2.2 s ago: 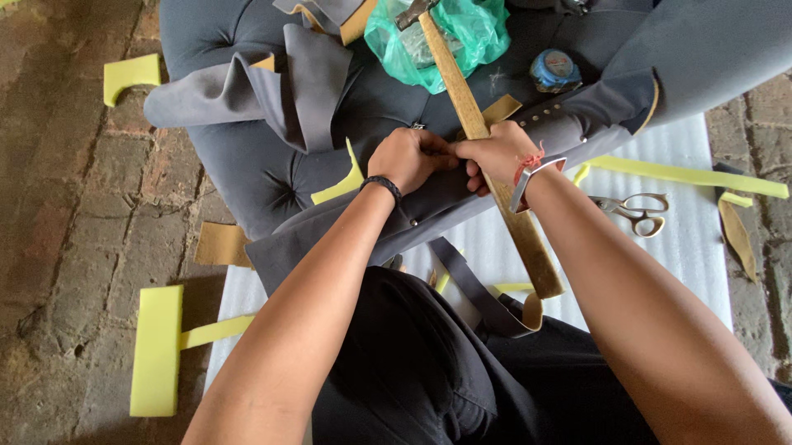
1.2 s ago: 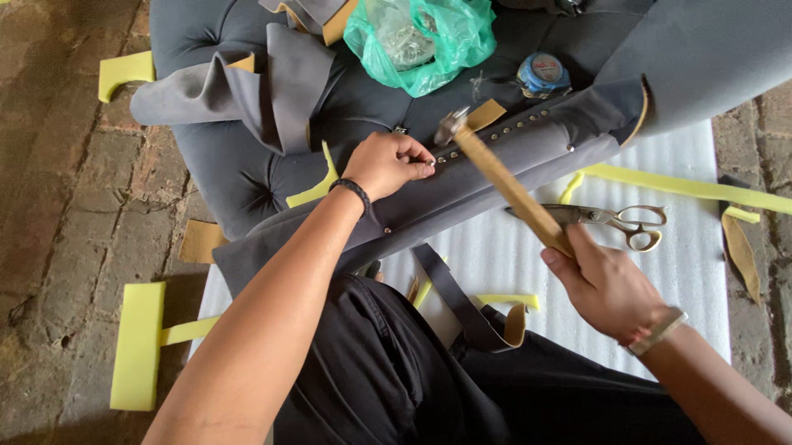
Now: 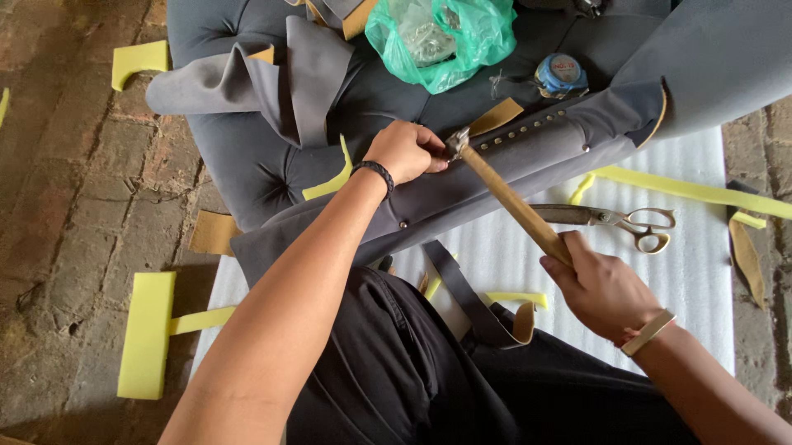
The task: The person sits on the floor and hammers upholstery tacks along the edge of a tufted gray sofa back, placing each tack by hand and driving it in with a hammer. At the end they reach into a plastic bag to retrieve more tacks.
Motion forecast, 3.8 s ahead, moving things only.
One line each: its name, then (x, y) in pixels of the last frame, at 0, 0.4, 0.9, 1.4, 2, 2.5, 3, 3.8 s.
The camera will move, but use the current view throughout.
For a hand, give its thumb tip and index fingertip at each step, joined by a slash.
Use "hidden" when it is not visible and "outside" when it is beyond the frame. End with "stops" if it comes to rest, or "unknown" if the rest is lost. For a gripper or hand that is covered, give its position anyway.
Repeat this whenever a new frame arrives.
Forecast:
wooden-handled hammer: (525, 215) (534, 209) (533, 205) (533, 205) (530, 206) (533, 209) (561, 191) (479, 114)
left hand: (442, 166)/(441, 155) (440, 166)/(443, 155) (435, 163)/(441, 153) (425, 166)/(430, 148) (425, 163)/(430, 147) (421, 150)/(425, 136) (415, 132)/(418, 131) (436, 140)/(439, 140)
right hand: (546, 257)/(570, 267) (547, 256)/(571, 267) (547, 257)/(572, 264) (546, 250)/(565, 257) (542, 258)/(575, 260) (562, 258)/(579, 266) (553, 247)/(572, 226) (446, 140)/(447, 148)

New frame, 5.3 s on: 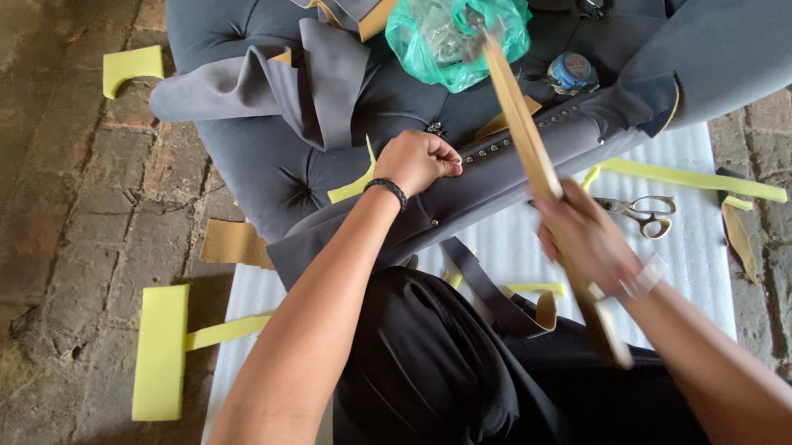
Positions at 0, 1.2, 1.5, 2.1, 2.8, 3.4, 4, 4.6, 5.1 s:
wooden-handled hammer: (541, 176) (586, 186) (582, 185) (542, 204) (554, 158) (493, 113) (478, 123) (466, 139) (475, 144)
left hand: (455, 166)/(456, 163) (437, 176)/(438, 151) (415, 157)/(422, 132) (412, 139)/(407, 122) (418, 125)/(418, 127) (420, 123)/(418, 128) (428, 151)/(433, 146) (438, 174)/(444, 164) (434, 173)/(442, 164)
right hand: (542, 199)/(532, 202) (597, 245)/(588, 244) (597, 242)/(582, 233) (563, 244)/(578, 249) (534, 216)/(535, 215) (467, 151)/(465, 159) (460, 155)/(468, 169) (456, 166)/(469, 174) (463, 173)/(477, 171)

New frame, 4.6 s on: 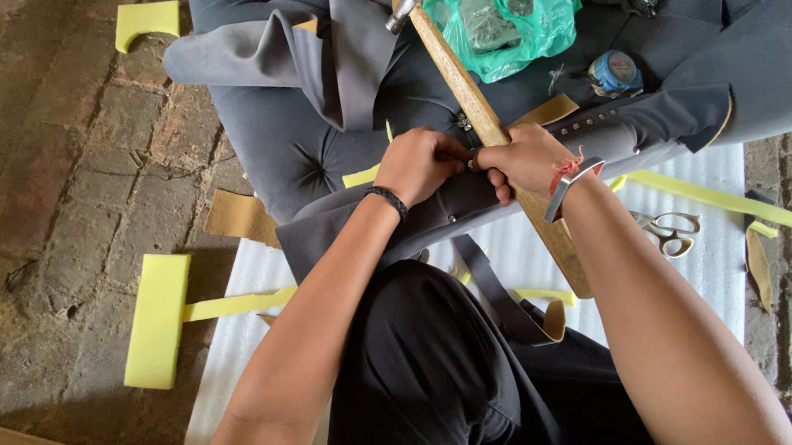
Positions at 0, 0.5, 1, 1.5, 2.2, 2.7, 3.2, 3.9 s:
wooden-handled hammer: (491, 133) (501, 140) (542, 215) (540, 211) (535, 217) (608, 198) (555, 210) (585, 204)
left hand: (457, 167)/(464, 157) (453, 165)/(462, 157) (447, 160)/(450, 155) (448, 164)/(449, 156) (445, 163)/(450, 156) (425, 140)/(435, 121) (425, 134)/(433, 115) (427, 131)/(431, 114)
right hand: (478, 161)/(490, 171) (485, 170)/(499, 168) (580, 264)/(590, 267) (568, 256)/(587, 267) (572, 266)/(591, 279) (611, 244)/(605, 247) (572, 259)/(582, 262) (590, 255)/(587, 258)

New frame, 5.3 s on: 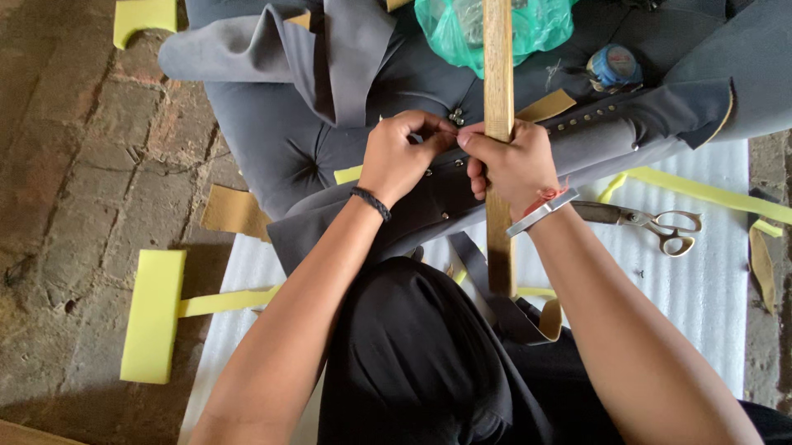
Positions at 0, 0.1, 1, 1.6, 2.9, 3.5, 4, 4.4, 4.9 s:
wooden-handled hammer: (499, 114) (500, 110) (479, 130) (475, 132) (529, 206) (538, 205) (531, 202) (556, 189) (516, 214)
silver upholstery tack: (459, 137) (459, 139) hidden hidden (442, 161) (441, 160) (425, 168) stops
left hand: (449, 136)/(449, 130) (450, 138)/(452, 130) (437, 164)/(442, 155) (445, 161)/(441, 149) (431, 164)/(434, 152) (426, 159)/(434, 152) (408, 144)/(424, 137) (407, 140)/(421, 132) (411, 138)/(422, 133)
right hand: (464, 139)/(463, 144) (464, 136)/(465, 142) (458, 158)/(471, 162) (447, 149)/(464, 159) (553, 251)/(571, 258) (559, 249)/(574, 256) (565, 254)/(584, 254) (575, 246)/(583, 247) (544, 265)/(558, 268)

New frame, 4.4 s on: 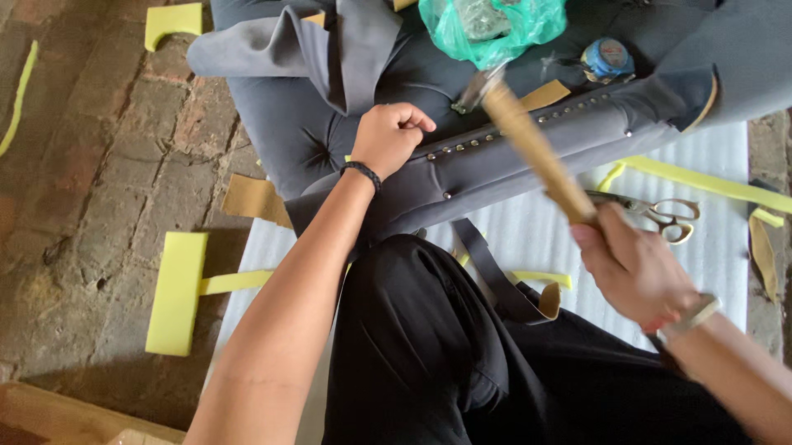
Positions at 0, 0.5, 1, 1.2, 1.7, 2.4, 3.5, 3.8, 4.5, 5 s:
wooden-handled hammer: (554, 176) (517, 203) (572, 177) (524, 189) (570, 208) (521, 198) (498, 207) (607, 155) (667, 151) (666, 149)
left hand: (414, 132)/(427, 125) (417, 130)/(428, 126) (413, 130)/(428, 123) (412, 131)/(429, 122) (410, 131)/(425, 124) (407, 130)/(419, 123) (402, 126)/(413, 116) (410, 120)/(418, 113) (481, 114)/(485, 105) (440, 86)/(438, 86)
right hand: (572, 228)/(580, 231) (545, 251)/(558, 255) (579, 229)/(572, 226) (552, 240)/(566, 245) (569, 238)/(571, 230) (543, 248)/(557, 253) (520, 252)/(544, 256) (582, 207)/(619, 200) (628, 194)/(639, 182) (626, 193)/(624, 196)

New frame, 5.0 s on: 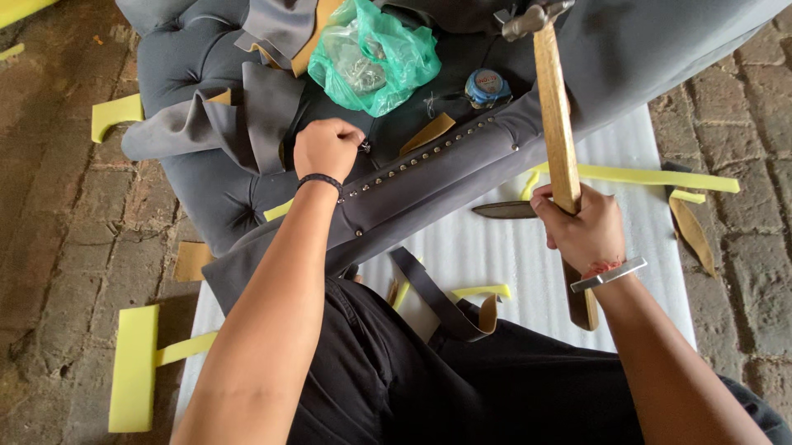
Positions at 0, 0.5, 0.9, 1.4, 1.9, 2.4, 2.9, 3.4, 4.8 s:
wooden-handled hammer: (561, 155) (587, 143) (545, 154) (536, 136) (537, 136) (534, 137) (599, 194) (555, 208) (591, 194)
silver upholstery tack: hidden (522, 193) (508, 194) hidden hidden hidden (495, 156) hidden hidden
left hand: (359, 131)/(358, 131) (511, 193)/(508, 185) (500, 193)/(501, 179) (492, 161)/(494, 157) (497, 159)/(498, 150) (505, 163)/(501, 151) (496, 160)/(490, 153) (488, 159)/(483, 147) (466, 216)/(473, 211)
right hand: (536, 200)/(537, 202) (537, 194)/(532, 194) (519, 190)/(519, 197) (517, 153)/(518, 158) (514, 154)/(517, 159) (511, 155)/(517, 160) (606, 218)/(610, 239) (589, 248)/(597, 267) (594, 243)/(605, 246)

